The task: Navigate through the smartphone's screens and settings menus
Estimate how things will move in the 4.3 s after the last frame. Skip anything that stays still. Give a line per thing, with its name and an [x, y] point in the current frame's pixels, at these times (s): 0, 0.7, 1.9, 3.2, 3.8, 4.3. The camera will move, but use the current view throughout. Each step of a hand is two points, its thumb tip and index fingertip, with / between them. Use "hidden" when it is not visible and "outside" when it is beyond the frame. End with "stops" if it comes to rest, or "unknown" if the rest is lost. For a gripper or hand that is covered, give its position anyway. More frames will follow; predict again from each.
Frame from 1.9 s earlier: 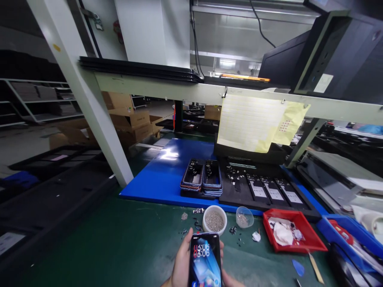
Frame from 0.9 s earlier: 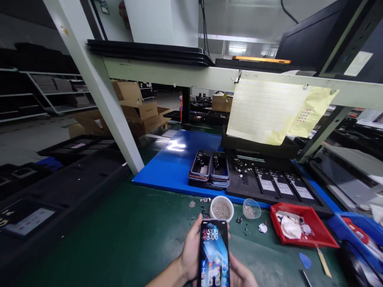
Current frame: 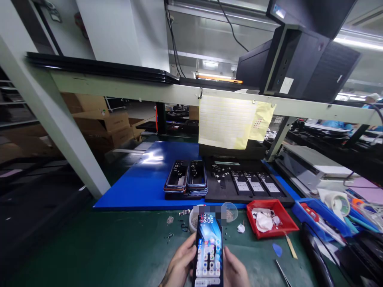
left hand: [198, 243]/[205, 231] [199, 262]/[199, 228] [197, 269]/[199, 231] [195, 254]/[197, 231] [196, 255]/[197, 231] [198, 269]/[197, 230]
right hand: [227, 246]/[208, 251] [217, 262]/[208, 247] [209, 274]/[203, 254] [217, 255]/[206, 250] stops

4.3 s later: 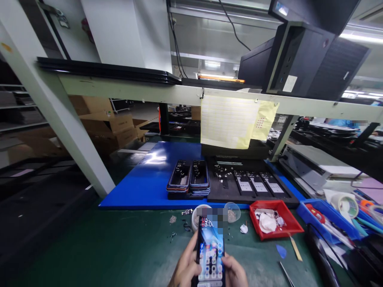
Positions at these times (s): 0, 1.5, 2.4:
left hand: [201, 269]/[199, 231] [199, 259]/[198, 232] [198, 259]/[198, 233]

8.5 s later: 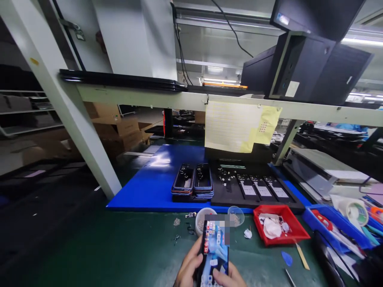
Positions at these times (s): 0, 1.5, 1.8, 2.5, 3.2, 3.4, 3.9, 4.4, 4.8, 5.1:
left hand: [199, 253]/[204, 236] [202, 257]/[207, 240] [202, 258]/[207, 241] [199, 251]/[204, 235] [203, 285]/[205, 230] [204, 280]/[205, 232] outside/[206, 232] [199, 286]/[207, 232] outside/[204, 234] [201, 281]/[203, 234]

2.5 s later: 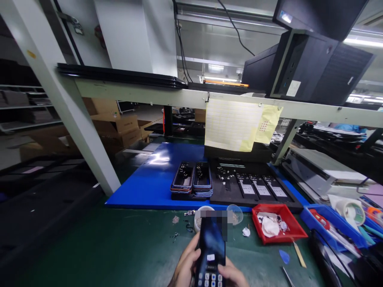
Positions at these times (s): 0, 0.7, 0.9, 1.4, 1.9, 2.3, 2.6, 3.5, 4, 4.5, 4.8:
left hand: [197, 248]/[202, 233] [201, 282]/[204, 228] [202, 277]/[204, 230] [200, 286]/[205, 229] [197, 283]/[205, 230] [198, 284]/[202, 231] [199, 278]/[202, 232] [199, 279]/[202, 230] [198, 279]/[202, 230] [198, 278]/[204, 230] [200, 281]/[204, 228]
right hand: [222, 271]/[210, 252] [226, 261]/[214, 249] [226, 261]/[214, 249] [227, 258]/[215, 247] [228, 259]/[216, 248] [227, 267]/[215, 247] [226, 273]/[213, 247] [223, 281]/[207, 251] stops

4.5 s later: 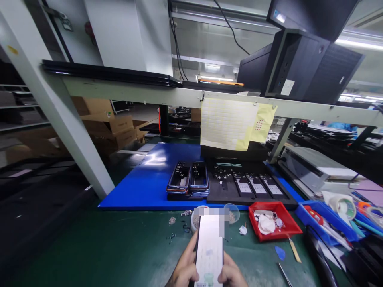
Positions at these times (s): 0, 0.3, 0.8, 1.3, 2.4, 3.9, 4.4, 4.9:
left hand: [195, 279]/[201, 230] [197, 282]/[201, 229] [199, 282]/[199, 230] [198, 283]/[201, 231] [198, 274]/[200, 232] [196, 279]/[200, 232] [198, 259]/[203, 237] [194, 267]/[202, 235]
right hand: [221, 281]/[206, 251] [220, 281]/[206, 252] [221, 283]/[203, 251] [219, 282]/[203, 252] [210, 276]/[204, 252] [219, 281]/[205, 252] unknown

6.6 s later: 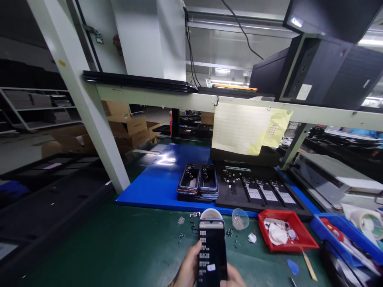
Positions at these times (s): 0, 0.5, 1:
left hand: [202, 240]/[217, 250] [202, 245]/[210, 236] [202, 246]/[210, 236]

